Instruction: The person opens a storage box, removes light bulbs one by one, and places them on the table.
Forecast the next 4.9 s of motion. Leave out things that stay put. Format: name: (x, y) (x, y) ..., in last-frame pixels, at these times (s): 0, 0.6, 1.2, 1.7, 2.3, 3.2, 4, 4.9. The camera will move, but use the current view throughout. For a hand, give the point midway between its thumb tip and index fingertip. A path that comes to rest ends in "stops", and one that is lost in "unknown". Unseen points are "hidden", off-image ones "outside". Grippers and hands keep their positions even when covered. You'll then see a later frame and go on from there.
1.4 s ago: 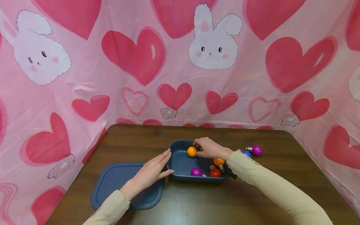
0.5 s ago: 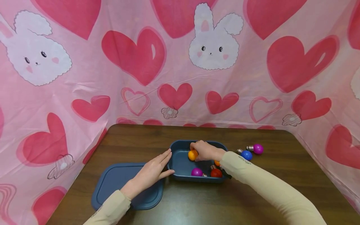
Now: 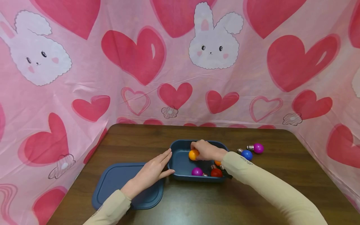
yellow-orange light bulb: (193, 154) (203, 145) (229, 133) (253, 139) (260, 149) (260, 157) stops
right hand: (193, 157) (203, 147) (230, 135) (256, 142) (263, 152) (263, 160) (263, 160) (266, 159)

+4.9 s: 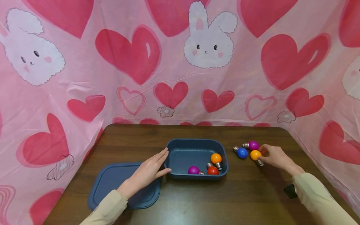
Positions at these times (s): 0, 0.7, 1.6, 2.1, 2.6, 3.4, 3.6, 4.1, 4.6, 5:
orange light bulb: (216, 159) (216, 159) (216, 159) (216, 159) (215, 158) (211, 157) (210, 157) (209, 158) (210, 156) (215, 148)
right hand: (261, 157) (254, 150) (226, 150) (216, 153) (214, 159) (212, 160) (211, 160) (210, 161) (210, 159) (215, 150)

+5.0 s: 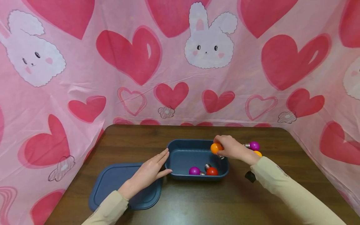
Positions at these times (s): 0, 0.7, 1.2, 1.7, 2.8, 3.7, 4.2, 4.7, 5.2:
orange light bulb: (216, 148) (235, 139) (249, 139) (262, 143) (268, 153) (267, 156) (268, 155) (269, 156) (271, 156)
right hand: (216, 150) (235, 141) (250, 140) (264, 144) (272, 155) (271, 157) (272, 157) (274, 157) (276, 157)

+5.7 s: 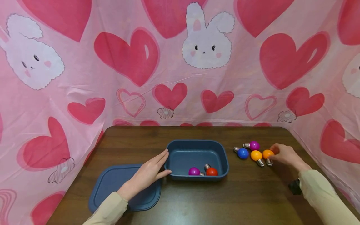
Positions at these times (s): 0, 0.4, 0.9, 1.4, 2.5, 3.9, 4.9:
right hand: (273, 156) (271, 156) (272, 155) (274, 154) (276, 153) (230, 155) (210, 170)

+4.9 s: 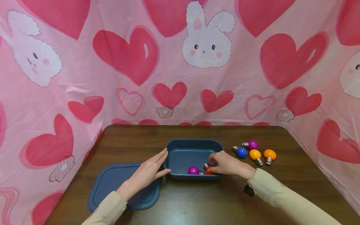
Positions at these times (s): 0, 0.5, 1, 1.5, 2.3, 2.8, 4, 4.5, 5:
red light bulb: (209, 171) (210, 170) (212, 167) (220, 161) (243, 157) (251, 164) (255, 168) stops
right hand: (209, 169) (208, 172) (211, 168) (218, 161) (243, 158) (251, 165) (254, 168) stops

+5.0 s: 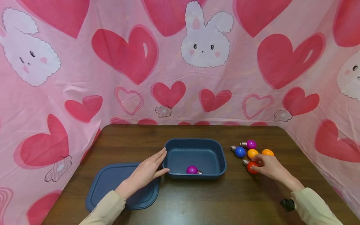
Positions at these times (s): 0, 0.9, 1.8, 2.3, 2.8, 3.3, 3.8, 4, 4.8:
purple light bulb: (192, 170) (192, 170) (192, 170) (192, 170) (192, 170) (192, 170) (192, 169) (192, 169) (207, 154)
right hand: (254, 167) (250, 162) (222, 159) (207, 165) (197, 169) (194, 171) (193, 172) (194, 171) (209, 156)

